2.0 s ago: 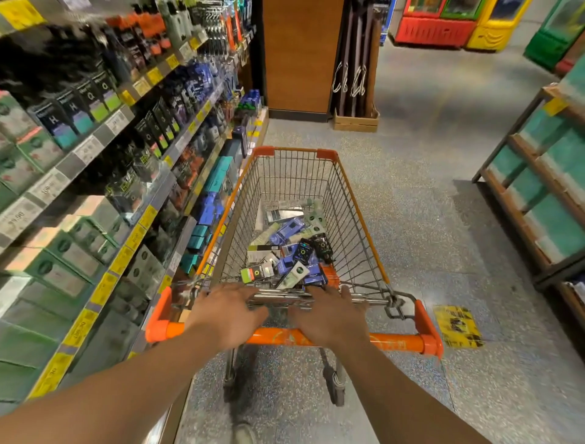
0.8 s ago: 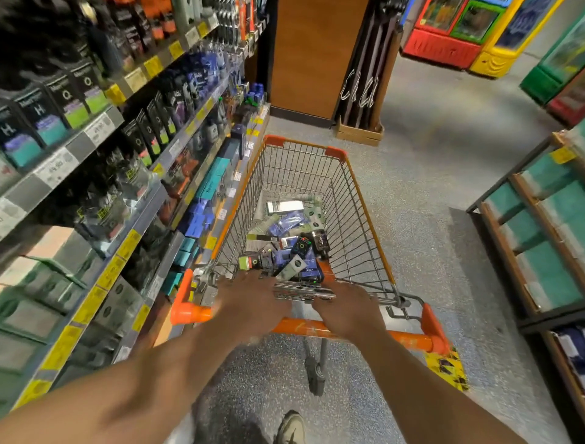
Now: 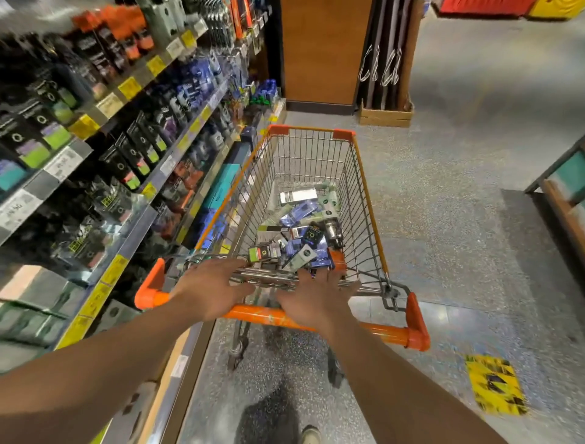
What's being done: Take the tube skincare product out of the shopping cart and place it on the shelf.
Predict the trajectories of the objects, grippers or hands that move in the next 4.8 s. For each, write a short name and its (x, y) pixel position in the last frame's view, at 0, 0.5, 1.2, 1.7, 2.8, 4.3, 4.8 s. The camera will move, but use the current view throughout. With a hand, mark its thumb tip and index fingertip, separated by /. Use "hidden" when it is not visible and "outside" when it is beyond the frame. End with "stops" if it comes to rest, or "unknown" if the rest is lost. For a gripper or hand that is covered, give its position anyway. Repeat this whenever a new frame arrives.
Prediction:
orange-trimmed wire shopping cart: (294, 231) (293, 227) (272, 217) (279, 213) (293, 219) stops
white and sage-green tube: (301, 259) (301, 259) (301, 259) (301, 259) (298, 264) (251, 172) (161, 93)
left hand: (255, 283)/(247, 258) (257, 277)/(245, 253) (254, 249)/(248, 255) (258, 237)/(259, 238) (276, 224)/(273, 231) (221, 158)/(224, 144) (165, 122)/(154, 117)
right hand: (276, 290)/(303, 267) (285, 277)/(305, 267) (320, 254)/(317, 263) (319, 252)/(320, 259) (300, 255)/(307, 252) (254, 136)/(251, 137) (128, 15)/(126, 20)

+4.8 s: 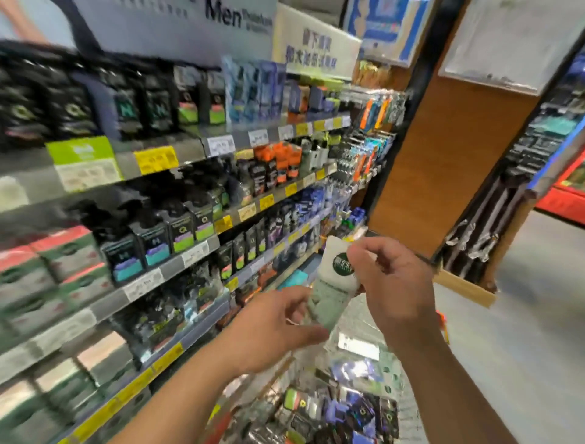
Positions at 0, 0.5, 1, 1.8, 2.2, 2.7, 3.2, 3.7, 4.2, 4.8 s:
white and sage-green tube: (331, 288) (174, 254) outside outside outside outside outside stops
left hand: (330, 327)/(321, 315) (194, 290)/(185, 261) outside outside outside outside outside (50, 242)/(80, 211) (288, 312)/(288, 300) (350, 334)/(345, 336)
right hand: (351, 246)/(349, 252) (197, 297)/(182, 286) outside outside outside outside outside (121, 242)/(137, 226) (304, 325)/(313, 313) (360, 366)/(368, 363)

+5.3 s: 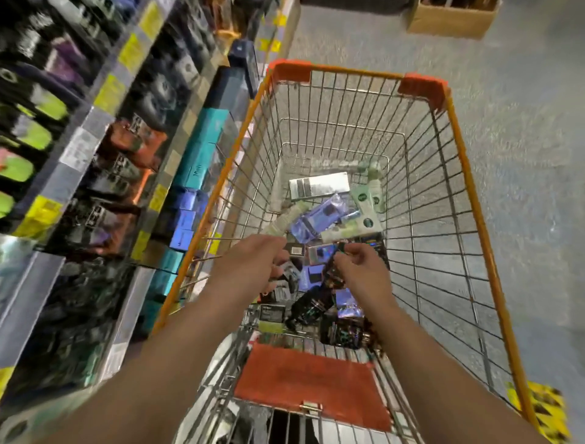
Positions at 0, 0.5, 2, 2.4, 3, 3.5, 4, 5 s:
white and lime-green tube with leaf print: (352, 228) (336, 232) outside hidden hidden hidden hidden hidden
left hand: (280, 235)/(286, 241) (284, 238)/(287, 242) outside unknown
right hand: (337, 253)/(344, 248) (336, 237)/(345, 217) outside unknown

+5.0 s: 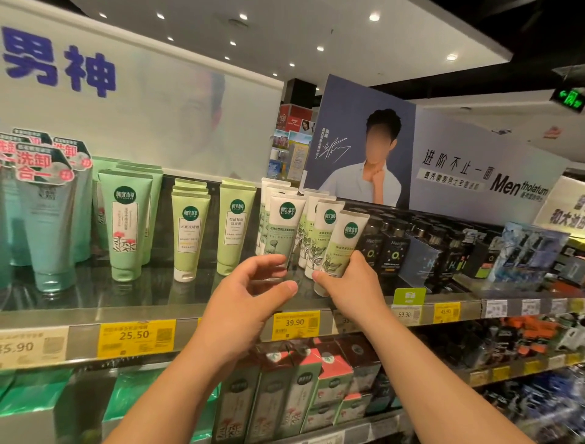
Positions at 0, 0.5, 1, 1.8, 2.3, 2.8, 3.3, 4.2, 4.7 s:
left hand: (293, 285)/(286, 258) (294, 289)/(287, 262) (289, 294)/(284, 265) (387, 365)/(383, 334) outside outside outside outside outside
right hand: (314, 272)/(338, 259) (311, 273)/(332, 258) (306, 273)/(335, 258) (413, 333)/(419, 314) outside outside outside outside outside

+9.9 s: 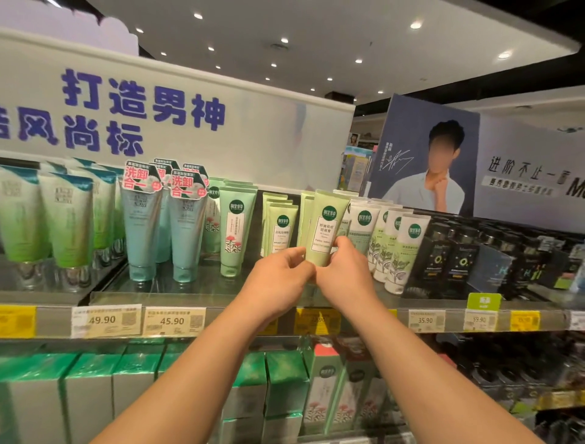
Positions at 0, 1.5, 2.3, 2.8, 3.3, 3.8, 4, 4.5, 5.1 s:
light green tube with white label: (324, 229) (321, 242) (321, 242) hidden hidden hidden hidden hidden hidden
left hand: (314, 260)/(310, 241) (330, 265)/(322, 241) outside outside outside outside outside outside outside
right hand: (308, 265)/(321, 246) (322, 269)/(344, 252) outside outside outside outside outside outside outside

